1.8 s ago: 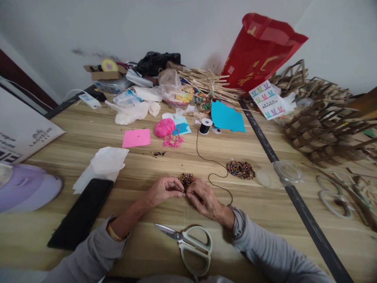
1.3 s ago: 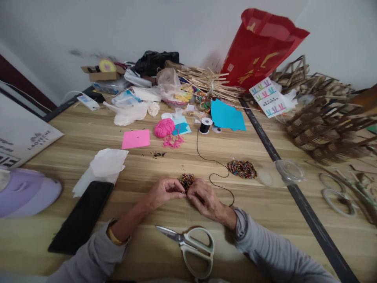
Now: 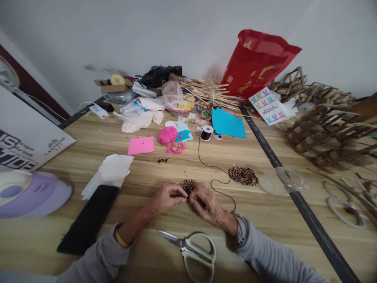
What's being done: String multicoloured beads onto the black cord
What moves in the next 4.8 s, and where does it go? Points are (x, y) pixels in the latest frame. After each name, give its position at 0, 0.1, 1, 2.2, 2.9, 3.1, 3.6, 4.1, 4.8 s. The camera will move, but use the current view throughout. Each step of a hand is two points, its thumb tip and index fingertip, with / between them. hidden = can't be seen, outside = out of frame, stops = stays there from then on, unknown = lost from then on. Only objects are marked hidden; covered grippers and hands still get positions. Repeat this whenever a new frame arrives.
left hand: (188, 203)/(186, 199) (188, 202)/(186, 198) (187, 201)/(187, 199) (188, 205)/(185, 200) (187, 205)/(183, 204) (188, 205)/(184, 204) (187, 201)/(185, 202) (185, 198)/(183, 199) (173, 193)/(175, 193)
right hand: (192, 199)/(192, 204) (193, 200)/(192, 203) (192, 200)/(192, 204) (188, 204)/(191, 204) (206, 192)/(206, 202) (202, 195)/(197, 195) (188, 202)/(188, 204) (191, 200)/(189, 203) (193, 195)/(191, 198)

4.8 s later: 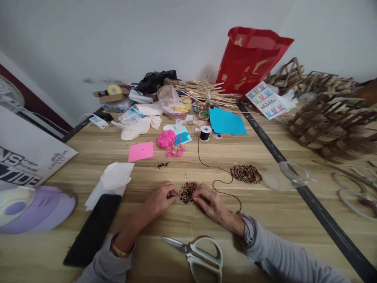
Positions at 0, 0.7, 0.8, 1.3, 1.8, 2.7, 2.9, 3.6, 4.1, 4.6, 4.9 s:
small coloured bead: hidden (180, 193) (182, 196) (189, 211) (190, 208) (190, 206) stops
left hand: (175, 197)/(177, 198) (181, 196)/(180, 195) (184, 198)/(182, 197) (191, 215)/(188, 212) (193, 213)/(189, 209) (191, 208)/(190, 207) (189, 206)/(188, 205) stops
right hand: (194, 198)/(193, 202) (195, 198)/(194, 202) (195, 198)/(194, 202) (195, 196)/(196, 201) (195, 197)/(195, 201) (193, 198)/(195, 203) (193, 198)/(195, 203) (190, 206)/(193, 210) stops

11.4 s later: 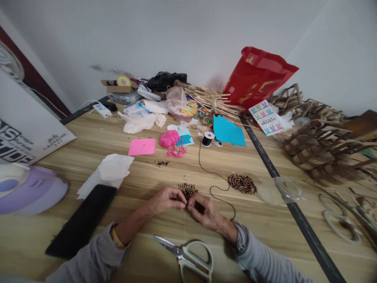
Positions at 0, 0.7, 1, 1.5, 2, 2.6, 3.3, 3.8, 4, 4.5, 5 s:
left hand: (186, 208)/(185, 205) (185, 210)/(186, 206) (186, 211)/(186, 207) (186, 209)/(185, 205) (187, 208)/(184, 206) (187, 208)/(183, 204) (187, 207)/(184, 203) (187, 207)/(185, 203) (187, 208)/(185, 203) (187, 206)/(185, 202) (172, 179)/(166, 193)
right hand: (188, 207)/(190, 211) (187, 209)/(189, 210) (187, 210)/(189, 211) (186, 209)/(190, 210) (186, 210)/(188, 209) (198, 201)/(199, 214) (187, 210)/(187, 212) (189, 207)/(188, 211) (188, 207)/(187, 211) (189, 207)/(188, 211) (194, 203)/(194, 203)

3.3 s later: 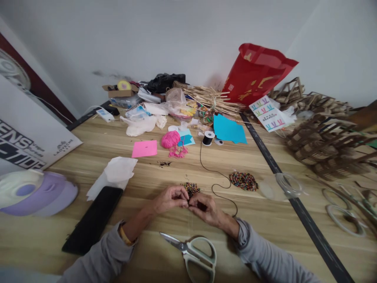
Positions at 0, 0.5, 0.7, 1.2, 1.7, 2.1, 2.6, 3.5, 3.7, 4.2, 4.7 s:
left hand: (189, 205)/(187, 201) (190, 205)/(188, 201) (189, 206)/(187, 202) (189, 204)/(187, 201) (174, 179)/(169, 193) (174, 186)/(172, 195) (176, 186)/(174, 197) (173, 183)/(168, 193) (175, 182)/(176, 190) (177, 193)/(180, 194) (179, 194)/(180, 195)
right hand: (189, 208)/(190, 209) (191, 205)/(190, 209) (191, 205)/(190, 208) (191, 205)/(190, 209) (196, 201)/(196, 201) (204, 216)/(205, 215) (191, 230)/(193, 230) (191, 228)/(193, 226) (191, 225)/(192, 223) (194, 218)/(195, 216) (194, 212)/(195, 212)

